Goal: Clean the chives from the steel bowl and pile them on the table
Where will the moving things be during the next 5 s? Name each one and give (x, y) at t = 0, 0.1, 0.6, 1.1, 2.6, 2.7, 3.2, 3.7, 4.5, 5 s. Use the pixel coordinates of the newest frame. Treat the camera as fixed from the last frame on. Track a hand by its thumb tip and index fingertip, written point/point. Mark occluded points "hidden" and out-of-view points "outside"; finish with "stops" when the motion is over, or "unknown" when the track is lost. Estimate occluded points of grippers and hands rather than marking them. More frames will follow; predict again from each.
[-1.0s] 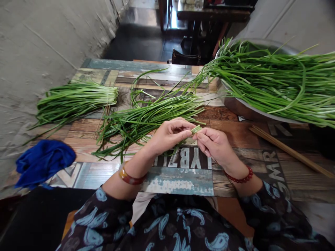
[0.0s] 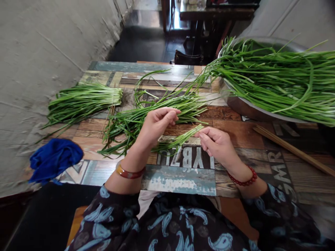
small bunch of chives on a skewer: (183, 139) (184, 140) (183, 142) (185, 140) (189, 134) (189, 135) (184, 147) (183, 146) (186, 138) (187, 138)
left hand: (180, 115)/(183, 117) (173, 113)/(176, 114) (178, 121)/(177, 125) (182, 120)/(182, 123) (173, 113)/(176, 113) (173, 115)/(177, 115) (178, 139)/(180, 140) (186, 125)/(189, 124) (183, 122)/(191, 120) (192, 125)/(195, 128)
right hand: (198, 134)/(195, 138) (197, 135)/(195, 140) (195, 138)/(194, 143) (196, 137)/(195, 142) (207, 133)/(202, 136) (207, 133)/(203, 136) (198, 147)/(195, 151) (196, 149)/(192, 154) (200, 135)/(196, 139) (199, 135)/(196, 139)

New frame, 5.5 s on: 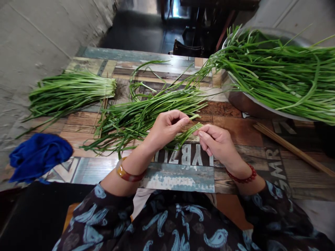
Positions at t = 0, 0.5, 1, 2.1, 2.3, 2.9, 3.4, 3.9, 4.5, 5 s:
left hand: (192, 120)/(188, 126) (192, 119)/(188, 125) (194, 121)/(189, 126) (198, 127)/(196, 132) (197, 126)/(194, 132) (194, 124)/(191, 131) (183, 117)/(191, 115) (186, 122)/(183, 125) (189, 116)/(192, 118) (189, 120)/(187, 124)
right hand: (198, 133)/(194, 136) (198, 133)/(194, 136) (198, 133)/(194, 137) (197, 130)/(194, 137) (196, 132)/(194, 137) (195, 134)/(193, 139) (196, 139)/(199, 147) (195, 140)/(196, 146) (200, 134)/(193, 138) (198, 134)/(191, 140)

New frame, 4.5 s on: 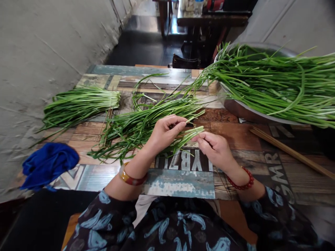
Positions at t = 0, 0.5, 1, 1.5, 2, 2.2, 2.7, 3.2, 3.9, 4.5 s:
small bunch of chives on a skewer: (186, 138) (184, 140) (184, 139) (184, 140) (183, 140) (184, 139) (183, 140) (181, 139) (182, 144) (183, 139)
left hand: (186, 124)/(189, 125) (187, 127)/(185, 131) (187, 127)/(186, 130) (186, 127)/(185, 132) (187, 128)/(187, 133) (188, 130)/(188, 134) (192, 133)/(193, 137) (192, 132)/(188, 142) (185, 125)/(191, 123) (184, 120)/(183, 121)
right hand: (198, 139)/(192, 144) (196, 139)/(189, 145) (196, 140)/(189, 146) (195, 140)/(189, 146) (195, 140)/(189, 146) (194, 139)/(189, 145) (193, 139)/(190, 146) (194, 139)/(190, 147) (194, 145)/(192, 156) (196, 140)/(191, 148)

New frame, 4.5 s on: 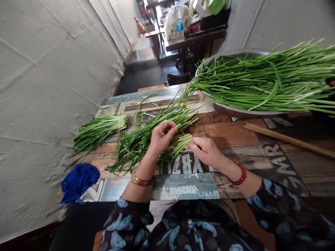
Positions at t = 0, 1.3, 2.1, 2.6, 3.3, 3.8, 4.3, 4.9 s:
single chive stalk: (177, 128) (179, 129) (178, 133) (179, 134) hidden hidden hidden hidden
left hand: (177, 128)/(177, 129) (181, 132)/(181, 134) (180, 135)/(180, 139) (182, 137)/(183, 138) (180, 132)/(179, 143) (175, 127)/(178, 128) (182, 131)/(184, 130) (170, 130)/(174, 130)

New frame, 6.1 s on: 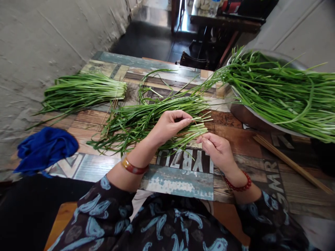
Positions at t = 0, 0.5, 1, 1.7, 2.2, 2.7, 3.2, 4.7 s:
left hand: (194, 121)/(193, 124) (195, 121)/(192, 124) (195, 121)/(192, 124) (195, 122)/(191, 124) (197, 128)/(190, 130) (200, 128)/(190, 136) (190, 118)/(190, 121) (193, 123)/(190, 126)

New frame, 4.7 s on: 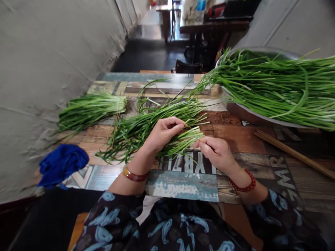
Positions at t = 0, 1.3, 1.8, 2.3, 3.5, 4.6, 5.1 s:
single chive stalk: (185, 123) (187, 125) (186, 126) (186, 131) hidden hidden hidden
left hand: (187, 127)/(185, 129) (188, 128)/(188, 130) (188, 129)/(186, 132) (188, 133)/(185, 137) (192, 135)/(179, 143) (185, 124)/(188, 125) (196, 130)/(199, 127)
right hand: (200, 144)/(194, 149) (198, 143)/(190, 148) (197, 143)/(190, 147) (196, 144)/(192, 150) (194, 143)/(192, 151) (196, 145)/(195, 155) (197, 146)/(197, 157)

